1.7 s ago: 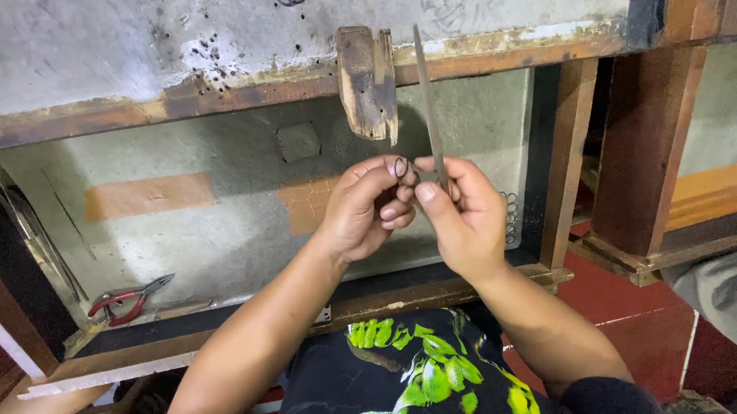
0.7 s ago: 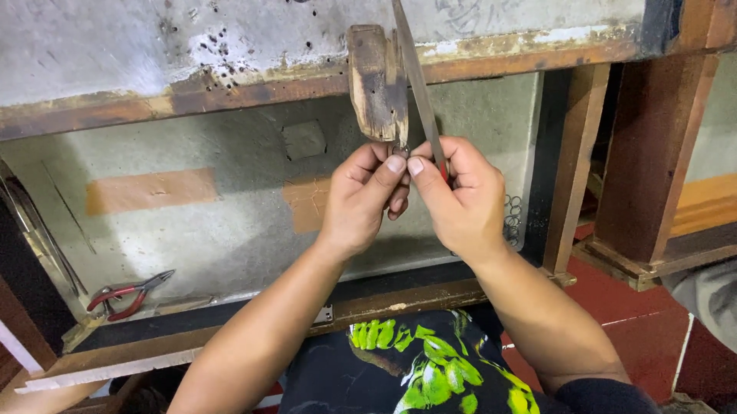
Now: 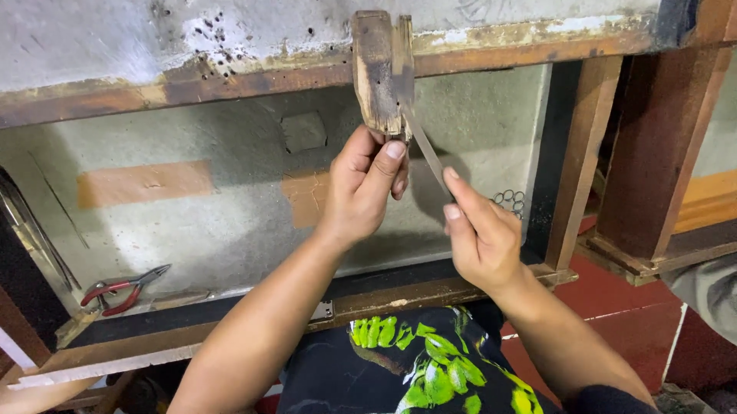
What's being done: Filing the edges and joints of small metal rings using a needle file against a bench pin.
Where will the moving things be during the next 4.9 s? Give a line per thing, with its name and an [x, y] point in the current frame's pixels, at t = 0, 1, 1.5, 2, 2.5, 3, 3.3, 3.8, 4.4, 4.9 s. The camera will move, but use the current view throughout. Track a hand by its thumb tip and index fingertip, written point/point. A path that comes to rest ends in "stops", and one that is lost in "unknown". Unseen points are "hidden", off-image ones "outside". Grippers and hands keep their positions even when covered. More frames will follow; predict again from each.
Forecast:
metal file with red handle: [431, 159] [431, 166] [427, 160] [441, 170] [499, 132] [504, 150] [513, 151] [494, 180] [479, 189] [497, 183]
small dark metal ring: [395, 137] [392, 139] [391, 138] [393, 138] [424, 175] [453, 225] [453, 226] [456, 242] [456, 229] [456, 232]
left hand: [395, 144]/[401, 162] [394, 146]/[393, 157] [392, 146]/[392, 156] [395, 148]/[395, 158] [420, 185]/[430, 191] [449, 229]/[452, 225] [447, 231]/[451, 241] [448, 248]/[461, 246] [444, 230]/[457, 227] [439, 228]/[457, 232]
right hand: [454, 209]/[447, 176] [457, 208]/[446, 183] [456, 194]/[439, 169] [474, 206]/[455, 183] [495, 190]/[482, 160] [472, 227]/[467, 214] [471, 231]/[469, 217] [446, 257]/[442, 226] [448, 234]/[455, 211] [468, 235]/[469, 223]

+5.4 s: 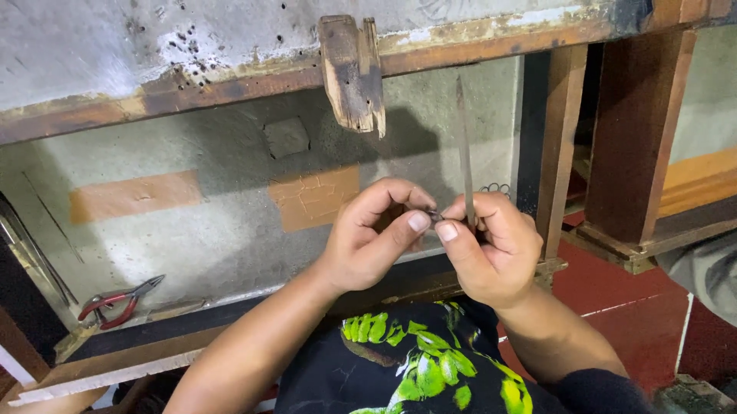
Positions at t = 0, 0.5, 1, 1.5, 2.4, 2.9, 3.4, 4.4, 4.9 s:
metal file with red handle: [465, 161] [455, 178] [485, 182] [489, 177] [497, 232] [499, 240] [502, 222] [493, 234] [484, 229]
small dark metal ring: [433, 215] [424, 218] [432, 224] [439, 253] [438, 307] [443, 323] [435, 311] [425, 302] [420, 289]
left hand: [421, 219]/[429, 204] [417, 215]/[430, 209] [426, 232]/[426, 215] [436, 268]/[427, 255] [432, 331]/[429, 313] [442, 361]/[434, 339] [438, 339]/[425, 313] [421, 313]/[437, 294] [415, 291]/[435, 279]
right hand: [448, 218]/[447, 212] [433, 225]/[443, 213] [448, 225]/[446, 215] [447, 238]/[439, 232] [452, 305]/[441, 283] [453, 311]/[442, 293] [451, 304]/[445, 290] [430, 318]/[442, 301] [427, 307]/[442, 281]

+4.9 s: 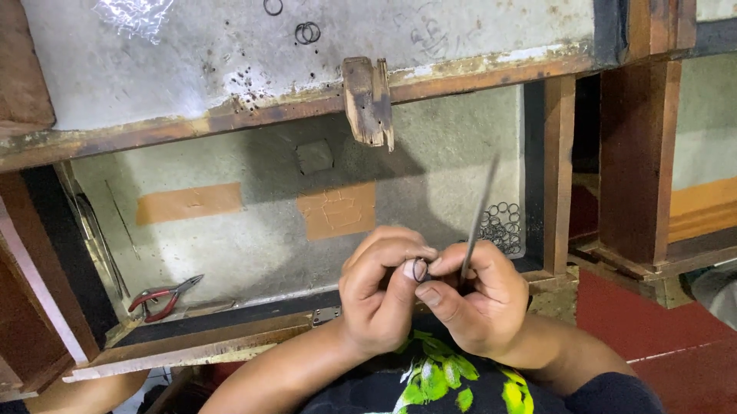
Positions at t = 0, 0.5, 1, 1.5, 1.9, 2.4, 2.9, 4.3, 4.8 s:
metal file with red handle: [478, 222] [466, 226] [458, 226] [463, 222] [467, 221] [454, 206] [452, 199] [469, 209] [449, 199]
small dark metal ring: [419, 270] [417, 272] [421, 277] [429, 285] [436, 288] [441, 287] [442, 282] hidden [273, 7]
small dark metal ring: [304, 33] [304, 33] [304, 33] [304, 33] [304, 33] [304, 33] [304, 33] hidden [419, 231]
left hand: [411, 262]/[430, 257] [409, 276]/[409, 256] [417, 284]/[407, 271] [437, 305]/[419, 285] [448, 305]/[429, 294] [452, 309]/[444, 295] [453, 306]/[448, 290] [300, 35]/[291, 34] [407, 235]/[417, 224]
right hand: [427, 290]/[442, 270] [441, 278]/[436, 270] [437, 276]/[432, 266] [439, 276]/[433, 270] [442, 279]/[433, 277] [445, 288]/[430, 284] [447, 282]/[431, 277] [467, 243]/[454, 228] [431, 238]/[427, 225]

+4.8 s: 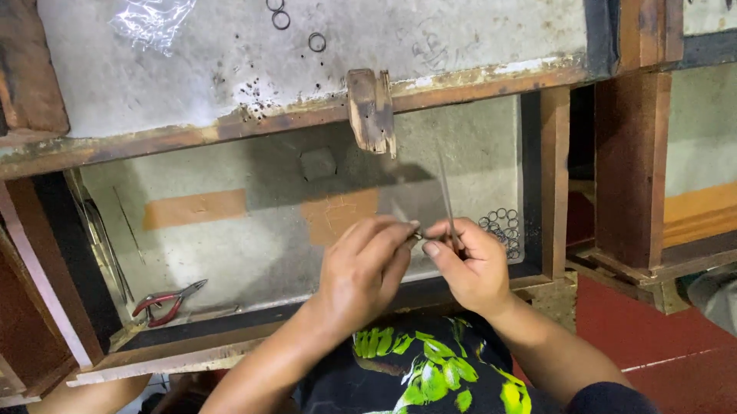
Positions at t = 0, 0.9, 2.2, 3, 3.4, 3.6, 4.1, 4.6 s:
metal file with red handle: [447, 205] [413, 218] [423, 265] [431, 249] [397, 268] [385, 280] [391, 291] [405, 292]
small dark metal ring: [418, 233] [407, 261] [418, 278] [423, 273] [415, 284] [414, 293] hidden hidden
left hand: [406, 238]/[416, 228] [400, 260]/[404, 253] [404, 273]/[402, 265] [412, 275]/[415, 273] [408, 283]/[420, 272] [406, 291]/[399, 293] [413, 291]/[405, 290] [420, 291]/[409, 289]
right hand: [430, 242]/[426, 230] [404, 264]/[416, 262] [414, 279]/[427, 276] [429, 282]/[430, 265] [425, 291]/[424, 272] [423, 296]/[422, 278] [422, 296]/[426, 284] [431, 305]/[433, 281]

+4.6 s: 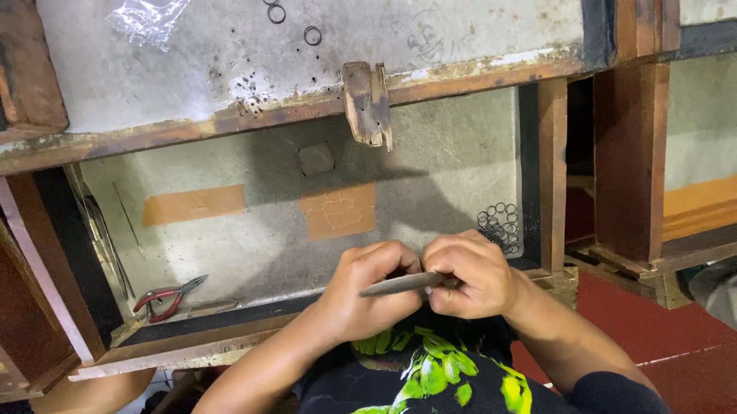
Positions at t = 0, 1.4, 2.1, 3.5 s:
metal file with red handle: [404, 284] [427, 181] [416, 176] [424, 185]
small dark metal ring: hidden [390, 168] [386, 155] [383, 151]
left hand: [420, 284]/[409, 282] [390, 171]/[400, 170] [388, 156]/[388, 161] [380, 158]/[400, 174]
right hand: [430, 296]/[433, 274] [437, 218]/[426, 196] [440, 213]/[427, 187] [451, 224]/[442, 204]

